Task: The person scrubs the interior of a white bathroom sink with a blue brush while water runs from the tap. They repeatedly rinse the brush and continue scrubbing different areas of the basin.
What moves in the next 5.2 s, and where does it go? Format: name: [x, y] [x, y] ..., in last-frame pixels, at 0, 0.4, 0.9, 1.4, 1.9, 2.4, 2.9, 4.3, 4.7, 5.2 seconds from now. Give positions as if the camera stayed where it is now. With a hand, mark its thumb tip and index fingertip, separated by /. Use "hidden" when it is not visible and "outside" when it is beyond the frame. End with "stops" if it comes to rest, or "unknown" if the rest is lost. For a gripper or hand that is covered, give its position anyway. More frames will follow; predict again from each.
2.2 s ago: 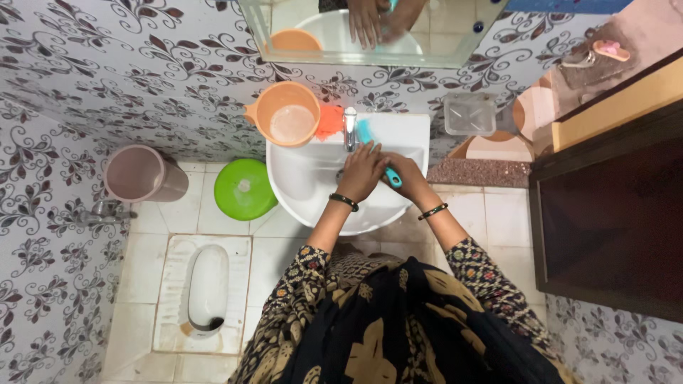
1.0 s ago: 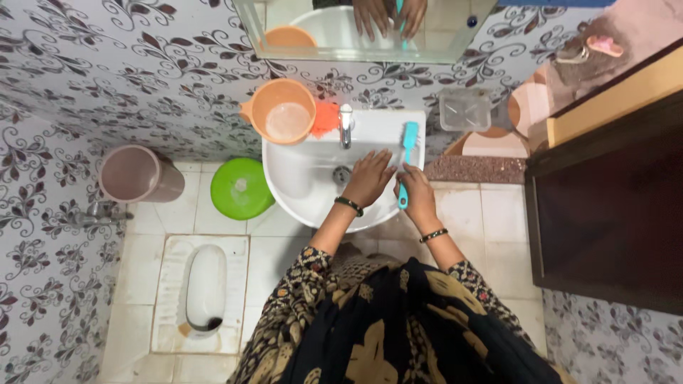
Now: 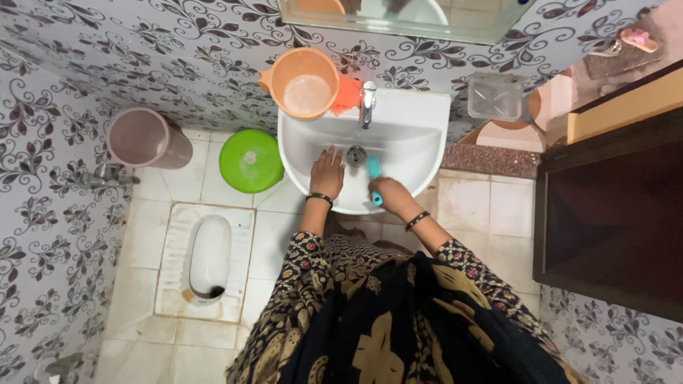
turquoise scrub brush: [375, 180] [343, 185] [388, 172] [357, 150] [350, 146] [342, 148] [364, 155] [384, 172] [385, 172] [361, 197]
left hand: [343, 167]/[339, 151] [324, 167]/[320, 149] [325, 174]/[327, 151] [324, 169]/[321, 145] [324, 167]/[321, 145] [325, 169]/[318, 145] [325, 170]/[319, 147] [335, 174]/[329, 156] stops
right hand: [376, 195]/[369, 190] [346, 196]/[343, 191] [390, 186]/[384, 185] [367, 163]/[368, 164] [357, 154]/[354, 156] [355, 158]/[352, 161] [364, 159]/[363, 161] [370, 186]/[381, 181] [380, 185]/[380, 182] [362, 210]/[363, 206]

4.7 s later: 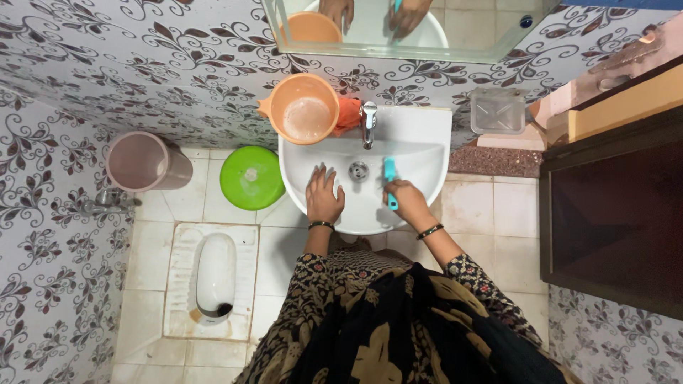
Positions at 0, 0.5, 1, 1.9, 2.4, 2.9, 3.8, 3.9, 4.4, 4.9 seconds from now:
turquoise scrub brush: [391, 183] [367, 211] [389, 186] [366, 208] [383, 189] [385, 194] [363, 206] [374, 194] [368, 187] [362, 207]
right hand: [386, 197]/[386, 194] [370, 224]/[370, 220] [388, 199]/[386, 197] [368, 221]/[366, 215] [384, 205]/[378, 200] [381, 208]/[381, 204] [363, 220]/[363, 214] [374, 206]/[370, 199] [364, 198]/[365, 192] [366, 218]/[363, 210]

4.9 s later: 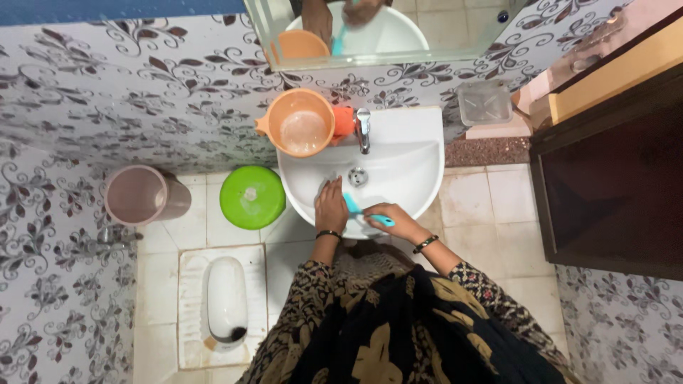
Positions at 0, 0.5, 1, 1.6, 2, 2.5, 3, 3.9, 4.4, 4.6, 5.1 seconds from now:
turquoise scrub brush: [366, 213] [398, 194] [368, 219] [401, 193] [385, 215] [405, 192] [381, 213] [360, 211] [371, 216] [396, 196] [371, 221]
right hand: [372, 224]/[367, 215] [391, 210]/[392, 205] [371, 231]/[369, 224] [399, 208]/[395, 203] [389, 229]/[384, 224] [405, 207]/[400, 201] [379, 227]/[378, 220] [367, 221]/[360, 214] [374, 224]/[369, 221] [391, 210]/[392, 203] [372, 239]/[374, 229]

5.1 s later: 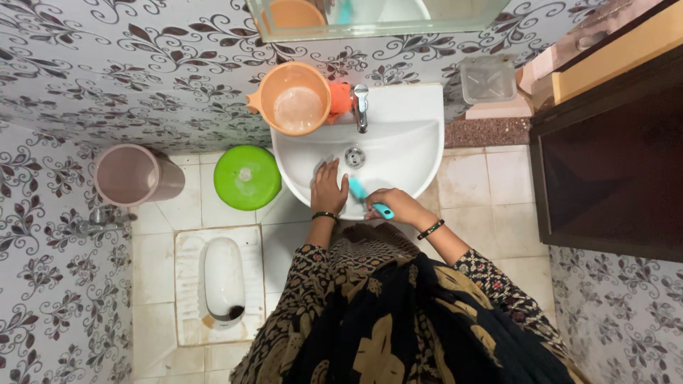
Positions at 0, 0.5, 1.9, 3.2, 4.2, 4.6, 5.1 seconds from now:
turquoise scrub brush: [369, 201] [369, 190] [388, 173] [372, 192] [380, 191] [372, 197] [393, 177]
right hand: [370, 219]/[373, 209] [371, 199]/[370, 193] [374, 194]/[381, 187] [377, 204]/[376, 197] [384, 201]/[380, 197] [383, 203]/[375, 200] [392, 193]/[387, 188]

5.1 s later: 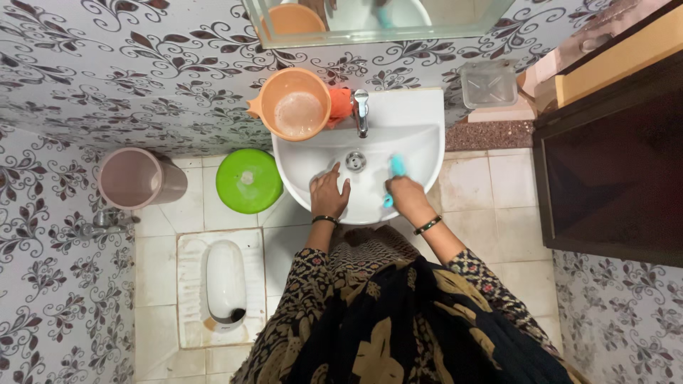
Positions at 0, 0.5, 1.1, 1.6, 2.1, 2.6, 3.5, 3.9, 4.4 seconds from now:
turquoise scrub brush: [394, 181] [387, 192] [385, 181] [389, 170] [352, 186] [347, 180] [377, 179] [365, 167] [374, 169]
left hand: [347, 180]/[337, 164] [349, 180]/[338, 163] [344, 181]/[338, 165] [335, 180]/[326, 160] [332, 179]/[323, 158] [329, 178]/[322, 159] [333, 179]/[322, 158] [334, 179]/[321, 158] [339, 181]/[325, 159]
right hand: [393, 197]/[388, 193] [392, 203]/[382, 198] [382, 195]/[377, 190] [392, 183]/[385, 179] [351, 192]/[343, 186] [343, 192]/[339, 184] [377, 179]/[374, 178] [360, 181]/[358, 171] [378, 180]/[372, 176]

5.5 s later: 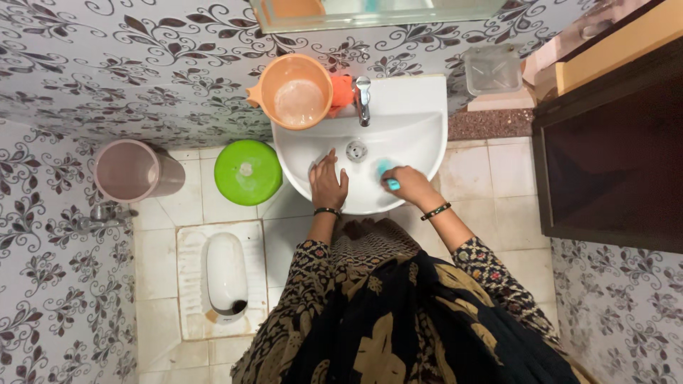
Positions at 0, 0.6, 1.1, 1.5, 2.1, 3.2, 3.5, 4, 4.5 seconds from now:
turquoise scrub brush: [388, 176] [372, 191] [382, 181] [387, 178] [381, 189] [379, 186] [377, 187] [382, 175] [366, 173]
right hand: [387, 189]/[385, 183] [376, 204]/[376, 195] [380, 196]/[382, 191] [387, 192]/[384, 188] [392, 196]/[383, 194] [388, 197]/[382, 191] [382, 201]/[378, 192] [381, 188]/[381, 182] [368, 183]/[366, 178]

